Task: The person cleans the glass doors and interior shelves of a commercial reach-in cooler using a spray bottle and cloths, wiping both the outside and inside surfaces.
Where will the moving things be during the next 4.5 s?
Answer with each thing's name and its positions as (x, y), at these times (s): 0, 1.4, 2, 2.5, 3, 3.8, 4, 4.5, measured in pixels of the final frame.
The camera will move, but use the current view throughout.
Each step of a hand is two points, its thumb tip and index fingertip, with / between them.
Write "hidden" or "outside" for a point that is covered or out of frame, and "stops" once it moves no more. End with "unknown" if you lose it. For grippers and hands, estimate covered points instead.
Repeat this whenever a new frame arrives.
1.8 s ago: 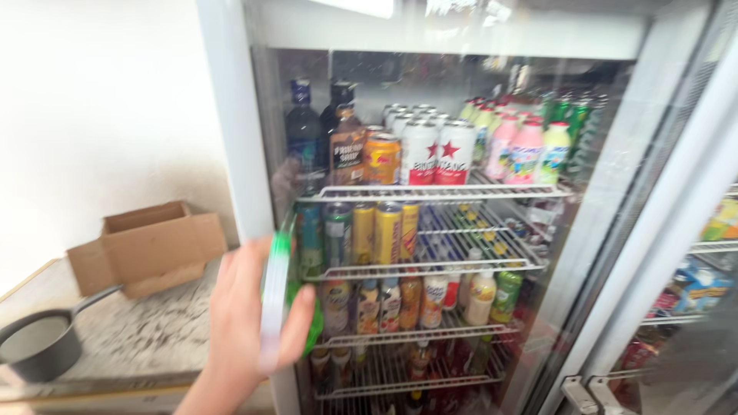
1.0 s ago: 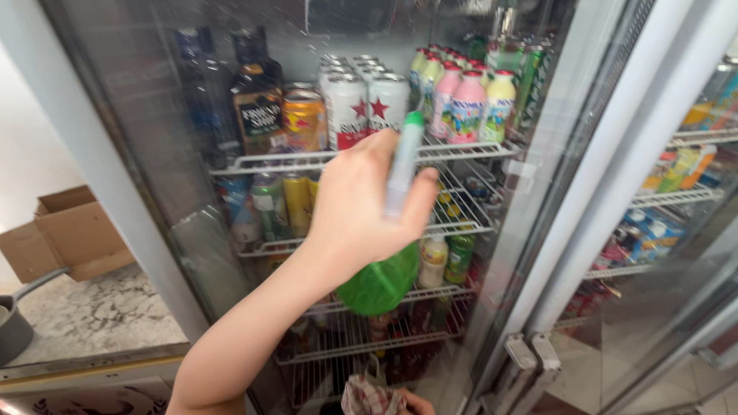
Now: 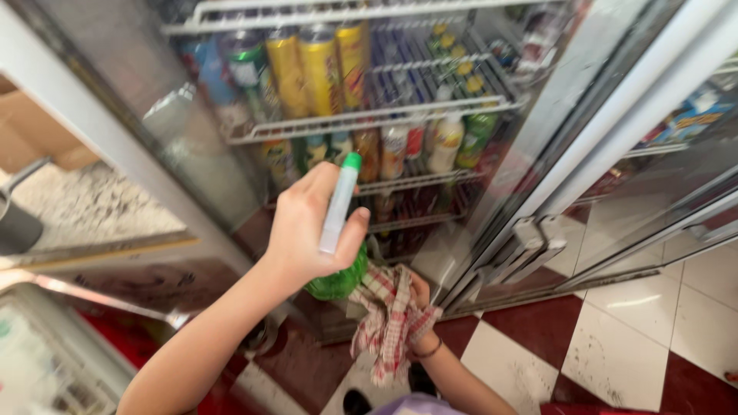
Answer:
green spray bottle: (338, 267) outside outside outside stops
red and white checked cloth: (390, 319) outside outside outside outside outside stops
olive green cloth: hidden outside outside outside outside (178, 409) (214, 367) (324, 281)
left hand: (363, 212)/(348, 192) outside outside outside outside outside (209, 386)/(200, 363) (285, 299)/(276, 307)
right hand: (395, 276)/(385, 272) (186, 384)/(167, 383) outside outside outside (212, 372)/(206, 365) (231, 333)/(218, 326) (332, 239)/(331, 237)

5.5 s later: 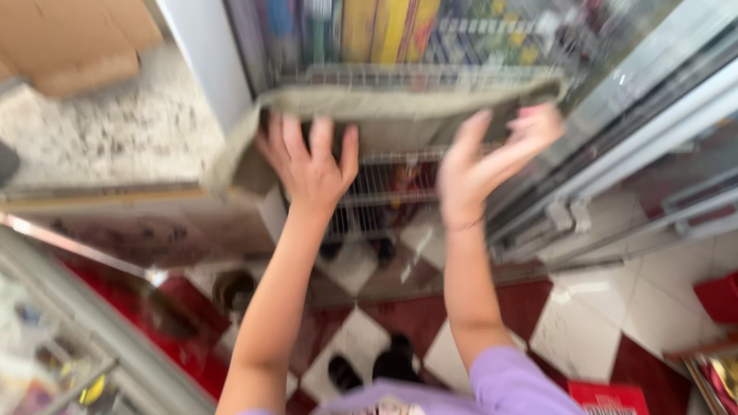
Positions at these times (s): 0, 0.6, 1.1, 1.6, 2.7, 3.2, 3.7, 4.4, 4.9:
olive green cloth: (386, 118) (355, 6) outside outside outside outside outside (328, 166) (295, 198)
left hand: (346, 124)/(321, 113) (340, 36)/outside unknown
right hand: (486, 107)/(529, 98) (410, 11)/outside outside outside outside outside outside (341, 181)/(348, 147) unknown

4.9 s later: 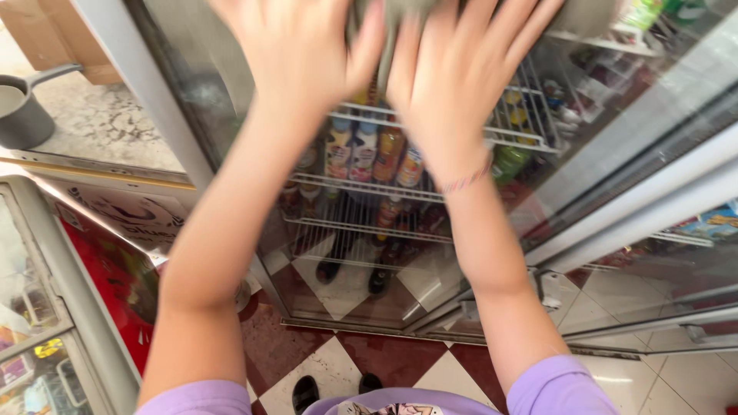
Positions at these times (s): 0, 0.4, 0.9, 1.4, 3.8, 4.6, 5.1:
olive green cloth: (346, 210) (317, 227) (299, 172) (300, 60) (533, 203) (480, 257) (625, 163)

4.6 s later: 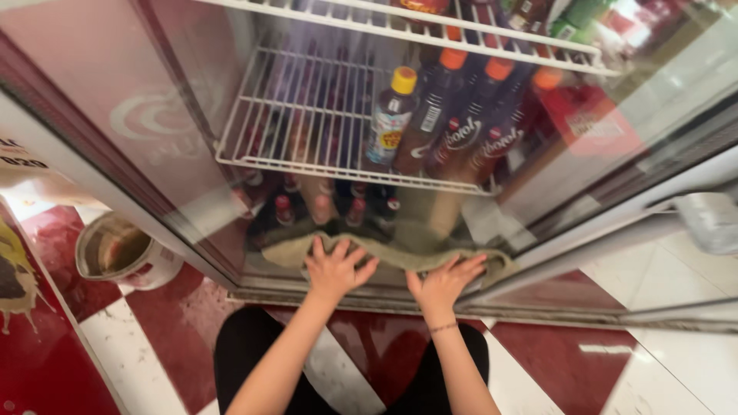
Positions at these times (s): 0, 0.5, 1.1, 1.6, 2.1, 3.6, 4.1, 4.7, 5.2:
olive green cloth: (386, 256) (395, 136) outside (304, 243) (203, 65) (435, 216) (405, 220) (379, 220) (352, 249)
left hand: (375, 258)/(363, 249) (393, 157)/(415, 100) (231, 8)/outside (325, 252)/(297, 226) unknown
right hand: (407, 266)/(460, 253) (393, 180)/(467, 130) (294, 69)/outside (330, 255)/(307, 229) (247, 120)/(212, 39) (471, 223)/(522, 212) (435, 235)/(473, 222) (402, 236)/(426, 209) (377, 270)/(391, 248)

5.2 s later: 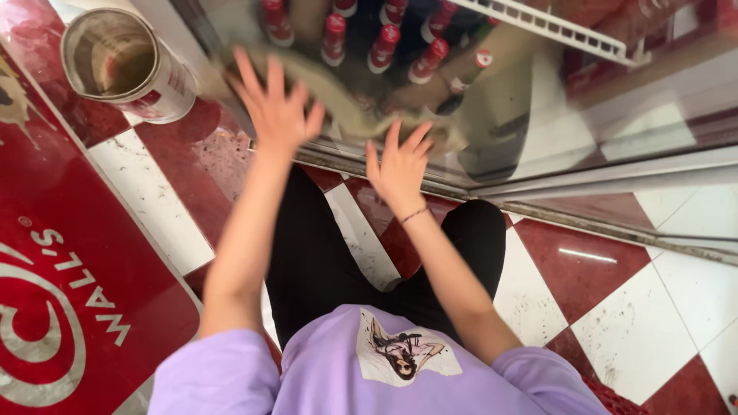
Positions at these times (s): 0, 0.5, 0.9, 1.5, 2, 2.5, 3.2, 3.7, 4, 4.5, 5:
olive green cloth: (340, 101) (367, 82) (335, 95) (425, 185) (326, 347) outside outside outside outside outside outside
left hand: (320, 95)/(301, 80) (305, 53)/(268, 19) (335, 120)/(316, 79) (430, 216)/(424, 172) outside/(288, 359) outside outside outside outside outside unknown
right hand: (370, 142)/(399, 115) (381, 122)/(407, 80) (353, 157)/(354, 119) (447, 235)/(449, 166) (353, 374)/(340, 302) outside outside outside outside outside outside

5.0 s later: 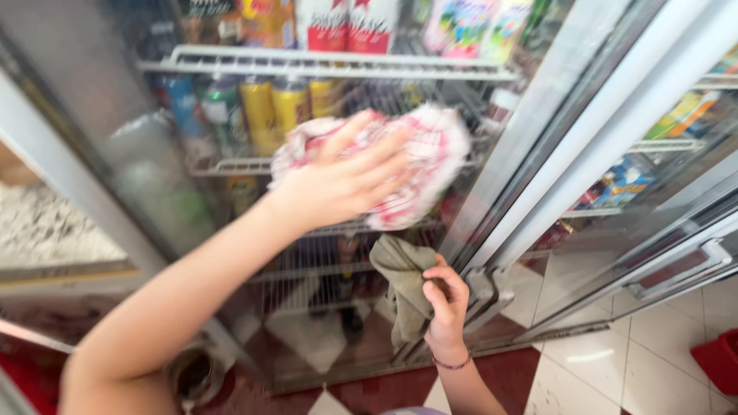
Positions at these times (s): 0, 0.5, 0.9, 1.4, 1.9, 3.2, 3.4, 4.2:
red and white checked cloth: (386, 161) (483, 208) outside outside outside outside outside (240, 284)
olive green cloth: (406, 282) (447, 279) (439, 272) (416, 266) (411, 284) (317, 310) (318, 310) (305, 336)
left hand: (372, 169)/(395, 140) (460, 175)/(507, 145) outside outside outside (106, 2)/outside outside (258, 289)/(268, 275)
right hand: (429, 284)/(430, 275) (477, 272)/(481, 262) (474, 275)/(474, 266) (444, 269)/(446, 264) (433, 288)/(435, 282) (343, 303)/(346, 299) (345, 306)/(348, 304) (328, 319)/(329, 316)

